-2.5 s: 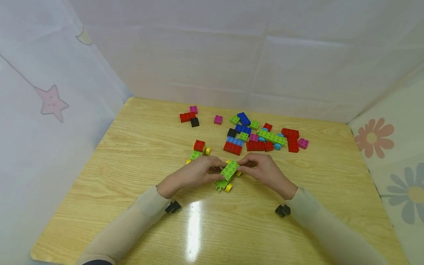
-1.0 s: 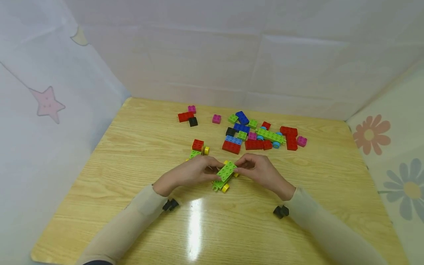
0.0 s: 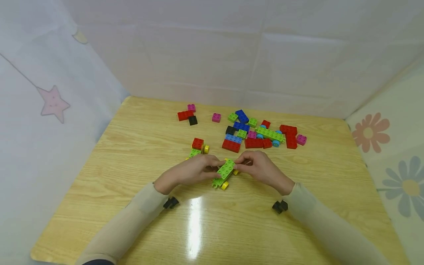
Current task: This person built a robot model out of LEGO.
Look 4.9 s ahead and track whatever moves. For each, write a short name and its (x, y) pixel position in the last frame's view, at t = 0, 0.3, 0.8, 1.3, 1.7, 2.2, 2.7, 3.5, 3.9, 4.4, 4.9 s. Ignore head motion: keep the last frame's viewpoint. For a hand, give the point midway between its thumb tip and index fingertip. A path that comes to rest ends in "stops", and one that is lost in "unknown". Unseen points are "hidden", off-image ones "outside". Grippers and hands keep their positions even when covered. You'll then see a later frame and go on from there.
right hand: (229, 167) (230, 166) (229, 162) (229, 160) (228, 160) (228, 160) (235, 157) (244, 151) (253, 144) (263, 132) (265, 123)

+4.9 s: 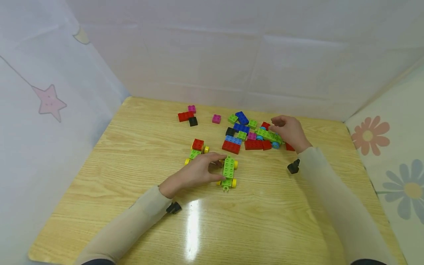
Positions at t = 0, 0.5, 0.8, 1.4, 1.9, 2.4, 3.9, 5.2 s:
red square brick: (266, 126) (265, 125) (265, 125) (265, 124) (265, 123) (255, 129) (232, 157) (231, 160)
right hand: (265, 124) (261, 125) (261, 126) (261, 126) (260, 124) (251, 131) (229, 159) (226, 161)

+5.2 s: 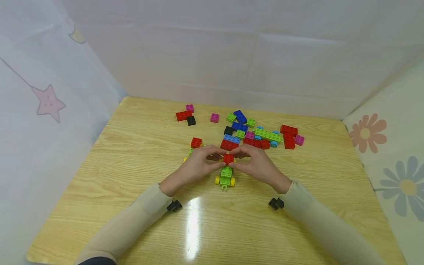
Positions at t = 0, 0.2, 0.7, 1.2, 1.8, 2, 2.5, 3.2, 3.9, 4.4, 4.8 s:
lime green flat 2x4 brick: (227, 170) (227, 170) (227, 170) (227, 170) (226, 170) (227, 170) (227, 170) (221, 168) (218, 165) stops
green LEGO car base with yellow wheels and pink brick: (225, 179) (225, 179) (225, 179) (225, 179) (225, 179) (225, 179) (226, 179) (220, 177) (216, 173) stops
red square brick: (229, 159) (229, 159) (228, 159) (228, 159) (228, 159) (228, 159) (228, 159) (223, 156) (220, 153) stops
left hand: (220, 159) (221, 159) (221, 160) (221, 160) (220, 160) (220, 160) (220, 160) (216, 156) (212, 153) stops
right hand: (224, 160) (224, 160) (224, 161) (223, 161) (223, 161) (223, 162) (223, 161) (218, 158) (214, 155) (220, 155) (228, 153)

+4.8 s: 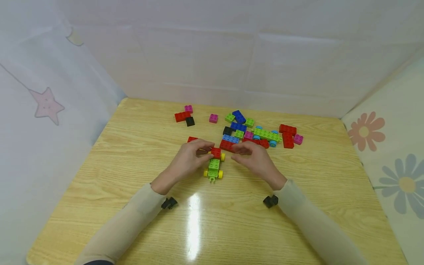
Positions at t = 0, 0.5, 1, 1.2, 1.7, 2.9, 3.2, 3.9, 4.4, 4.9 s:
green LEGO car with red top and yellow wheels: (191, 140) (188, 138) (186, 137) (188, 151) stops
light blue 2x4 brick: (231, 139) (231, 139) (231, 139) (231, 139) (231, 139) (230, 140) (231, 141) (235, 142) (243, 162) (246, 175)
left hand: (209, 152) (206, 150) (203, 148) (203, 147) (202, 144) (203, 144) (203, 144) (204, 145) (225, 166) (237, 174)
right hand: (227, 153) (232, 147) (233, 140) (231, 138) (230, 137) (231, 141) (232, 142) (235, 144) (243, 164) (246, 176)

